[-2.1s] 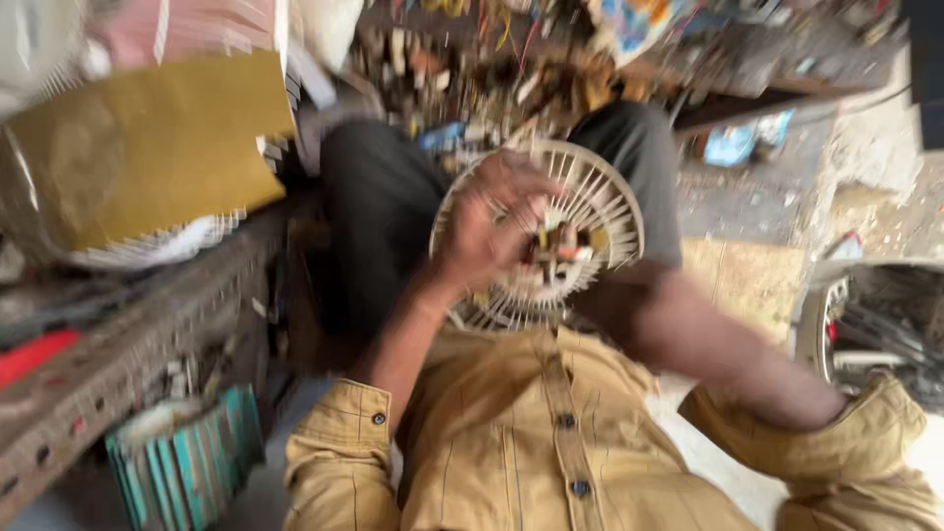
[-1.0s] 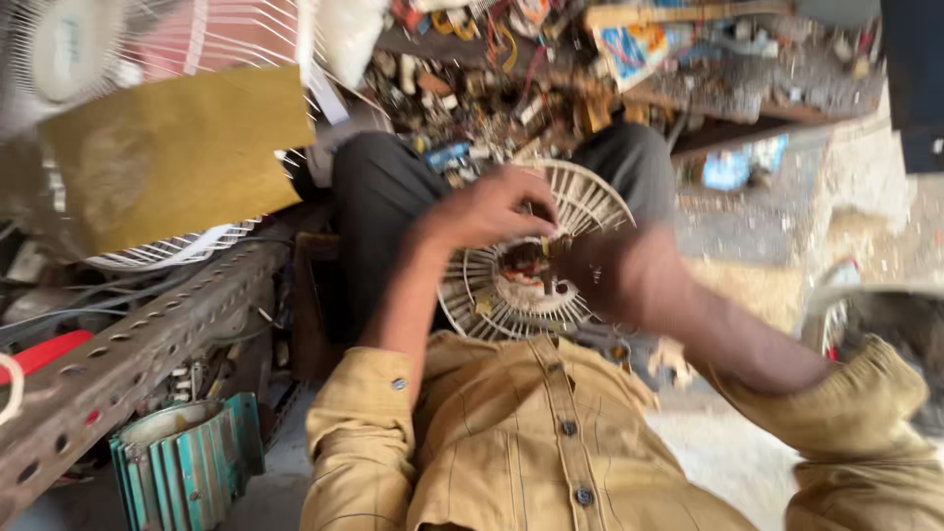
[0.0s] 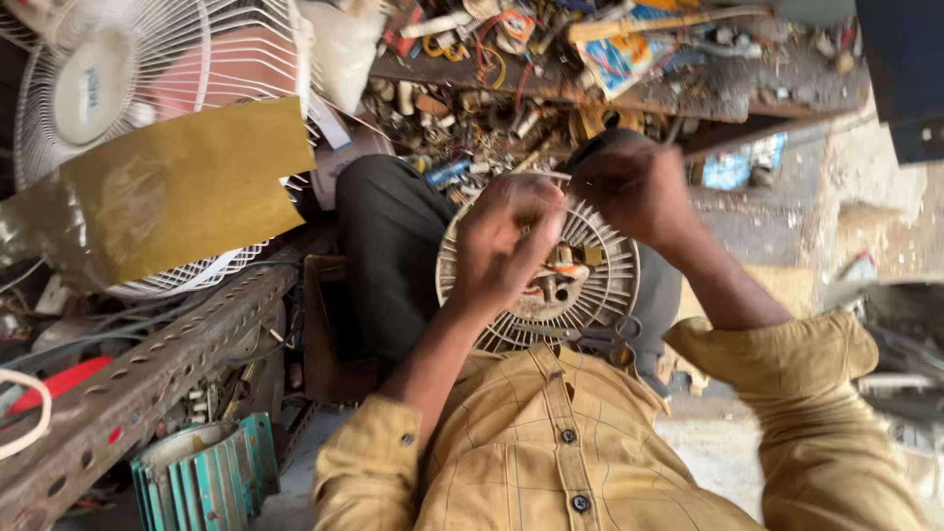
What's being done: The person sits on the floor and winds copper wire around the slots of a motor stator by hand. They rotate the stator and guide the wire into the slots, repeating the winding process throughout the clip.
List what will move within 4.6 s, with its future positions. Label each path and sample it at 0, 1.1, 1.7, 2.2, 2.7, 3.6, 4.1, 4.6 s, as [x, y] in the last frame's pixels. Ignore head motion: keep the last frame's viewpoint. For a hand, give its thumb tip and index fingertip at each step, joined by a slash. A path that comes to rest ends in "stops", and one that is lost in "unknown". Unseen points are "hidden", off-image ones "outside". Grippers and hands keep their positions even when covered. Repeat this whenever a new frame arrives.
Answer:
motor stator on round cream fan grille: [538, 265] [537, 264] [536, 262] [537, 263] [537, 253] [522, 240] stops
thin copper wire: [575, 186] [600, 222] [616, 219] [585, 290] [572, 219] [560, 175] [576, 153] [575, 147]
left hand: [556, 224]/[559, 220] [556, 290]/[557, 283] [556, 292]/[556, 279] [543, 238]/[542, 219] [549, 290]/[553, 265] outside [663, 459]/[787, 428] [697, 461]/[807, 417]
right hand: [585, 178]/[587, 172] [596, 229]/[609, 223] [613, 238]/[613, 235] [598, 307]/[590, 300] [581, 225]/[577, 218] [552, 189]/[550, 190] [549, 197]/[548, 192] [550, 199]/[549, 190]

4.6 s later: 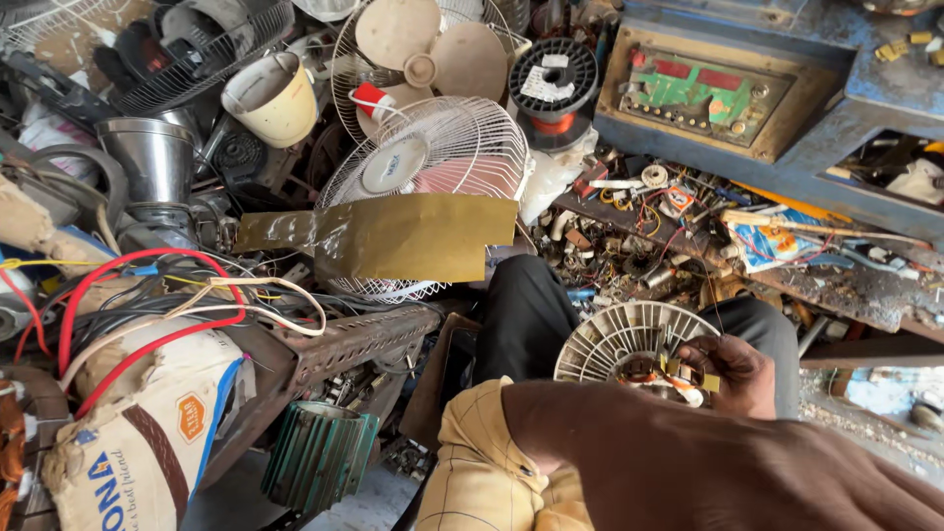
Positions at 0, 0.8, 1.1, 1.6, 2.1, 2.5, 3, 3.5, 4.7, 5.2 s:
motor stator on round cream fan grille: [649, 378] [658, 406] [661, 401] [664, 400] [663, 398] [664, 397] [653, 404] [654, 402] stops
thin copper wire: [717, 313] [693, 408] [682, 452] [710, 350] [717, 388] [671, 459] [701, 402] [727, 353] [714, 338] [712, 379]
left hand: outside [711, 357]/[678, 353] [657, 377]/[661, 371] [668, 351]/[669, 348] [681, 438]/[679, 430] [676, 354]/[677, 353] [677, 395]/[676, 384] [713, 368]/[694, 355] [692, 347]/[692, 342] [681, 443]/[685, 430]
right hand: [681, 349]/[682, 341] [709, 322]/[731, 337] [680, 467]/[680, 458] [720, 357]/[724, 353] [716, 395]/[720, 390] [690, 456]/[687, 454] [698, 399]/[709, 410] [719, 351]/[717, 351] [723, 353]/[722, 351] [716, 387]/[720, 379]

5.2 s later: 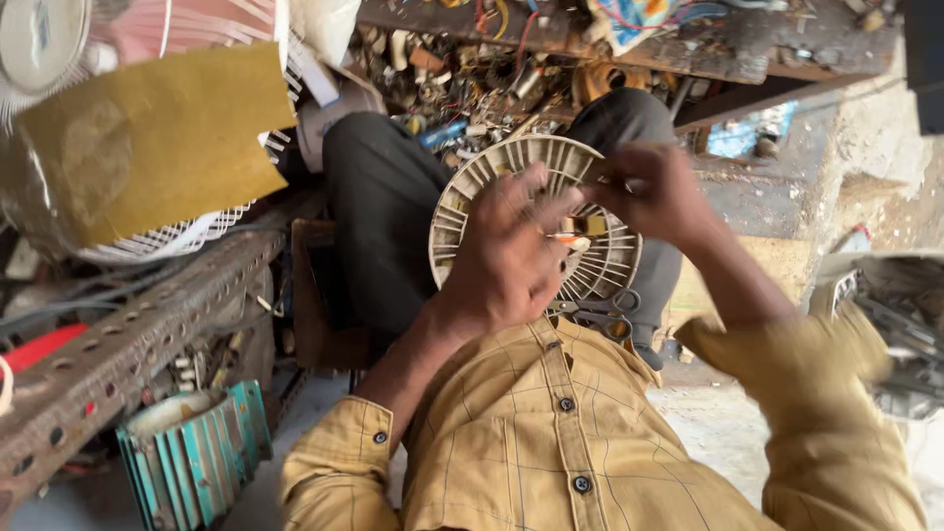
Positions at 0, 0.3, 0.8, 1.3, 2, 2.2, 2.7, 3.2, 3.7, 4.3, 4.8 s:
thin copper wire: [587, 186] [544, 216] [625, 126] [553, 240] [574, 117] [577, 116] [583, 114] [584, 106] [583, 102] [586, 125] [589, 146]
left hand: [568, 269]/[570, 254] [554, 210]/[545, 198] [552, 268]/[559, 254] [543, 187]/[540, 180] [572, 240]/[583, 199] [574, 239]/[562, 235] [549, 225]/[543, 197] [537, 204]/[534, 198] [548, 212]/[538, 198] [542, 231]/[553, 215] [562, 187]/[540, 180]
right hand: [592, 192]/[595, 182] [562, 217]/[568, 216] [607, 208]/[610, 200] [568, 244]/[560, 247] [563, 156]/[560, 136] [559, 159]/[565, 149] [558, 164]/[559, 147] [551, 163]/[555, 141] [553, 155]/[558, 142] [607, 296]/[585, 277] [584, 147]/[588, 145]

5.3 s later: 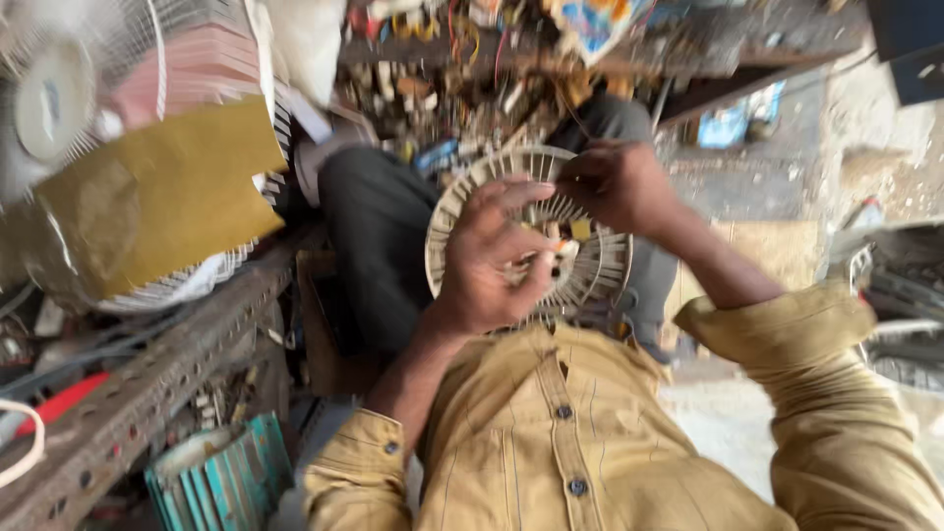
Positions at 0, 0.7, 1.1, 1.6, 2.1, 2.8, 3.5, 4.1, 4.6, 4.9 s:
thin copper wire: [575, 119] [556, 148] [616, 238] [555, 299] [620, 192] [607, 321] [621, 263] [587, 289] [541, 239] [579, 195]
left hand: [549, 246]/[548, 253] [527, 175]/[528, 169] [546, 243]/[550, 217] [544, 236]/[548, 216] [575, 249]/[569, 220] [534, 248]/[536, 242] [544, 257]/[552, 241] [538, 227]/[542, 213] [541, 207]/[538, 201] [571, 268]/[560, 261]
right hand: [575, 184]/[582, 179] [571, 164]/[577, 156] [595, 241]/[598, 239] [576, 310]/[558, 308] [634, 200]/[632, 200] [627, 349]/[614, 327] [593, 280]/[589, 268] [594, 284]/[591, 284] [569, 246]/[566, 250] [582, 201]/[587, 197]

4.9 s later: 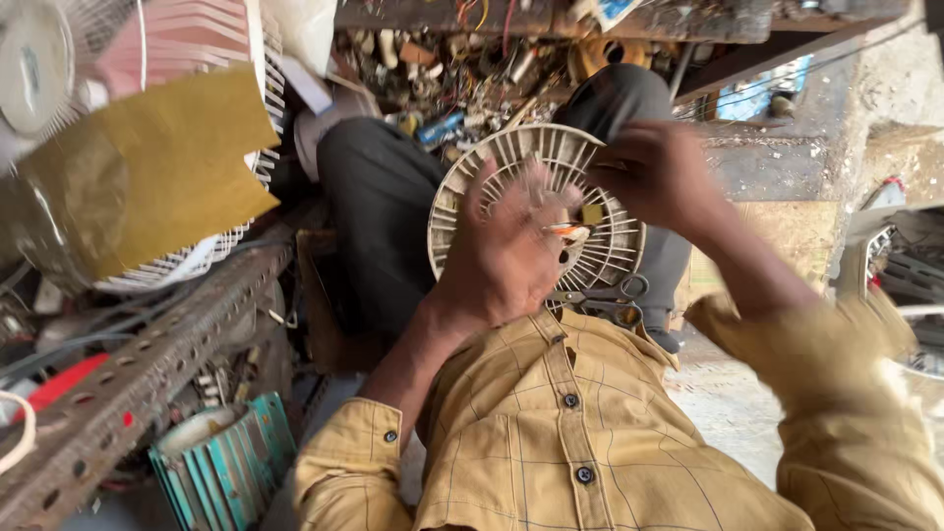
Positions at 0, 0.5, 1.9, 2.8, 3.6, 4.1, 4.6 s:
thin copper wire: [590, 173] [595, 262] [590, 175] [584, 120] [584, 125] [582, 172] [581, 220]
left hand: [580, 252]/[569, 243] [554, 242]/[555, 206] [566, 259]/[566, 249] [565, 272]/[552, 200] [573, 263]/[549, 203] [564, 149]/[538, 139] [531, 217]/[547, 198]
right hand: [593, 179]/[598, 175] [597, 279]/[590, 264] [589, 185]/[600, 178] [561, 187]/[570, 179] [551, 182]/[562, 168] [563, 91]/[557, 84] [592, 244]/[581, 236]

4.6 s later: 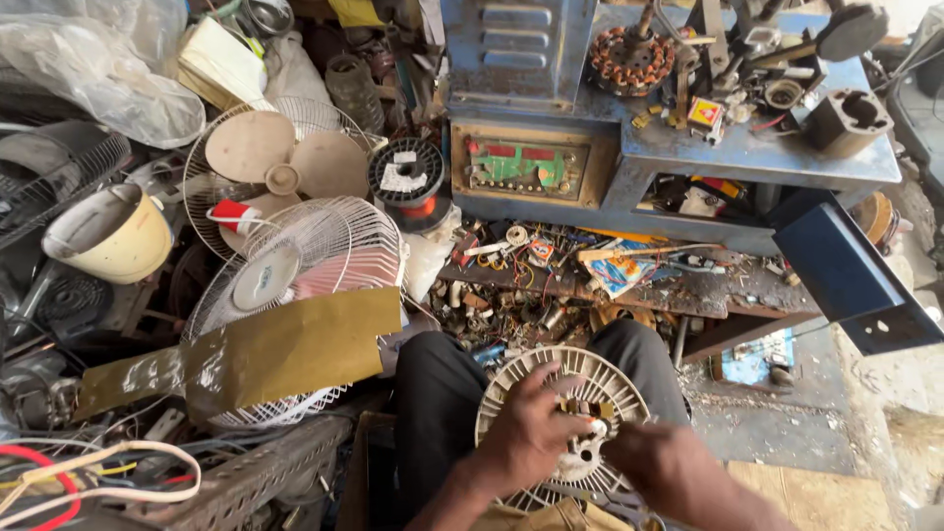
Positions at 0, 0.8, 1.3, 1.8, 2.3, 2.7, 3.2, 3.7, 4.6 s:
thin copper wire: [605, 442] [608, 422] [610, 410] [581, 377] [598, 350] [597, 350] [595, 350] [595, 359] [595, 379]
left hand: [562, 433]/[575, 418] [573, 398]/[571, 386] [561, 449]/[578, 423] [568, 448]/[572, 411] [600, 424]/[591, 421] [597, 427]/[591, 419] [563, 422]/[557, 411] [578, 419]/[574, 401] [587, 407]/[574, 393]
right hand: [617, 467]/[606, 458] [586, 447]/[589, 437] [616, 421]/[608, 411] [577, 381]/[576, 378] [577, 374]/[578, 366] [576, 374]/[578, 364] [578, 380]/[579, 373] [582, 385]/[594, 378] [608, 406]/[600, 404]

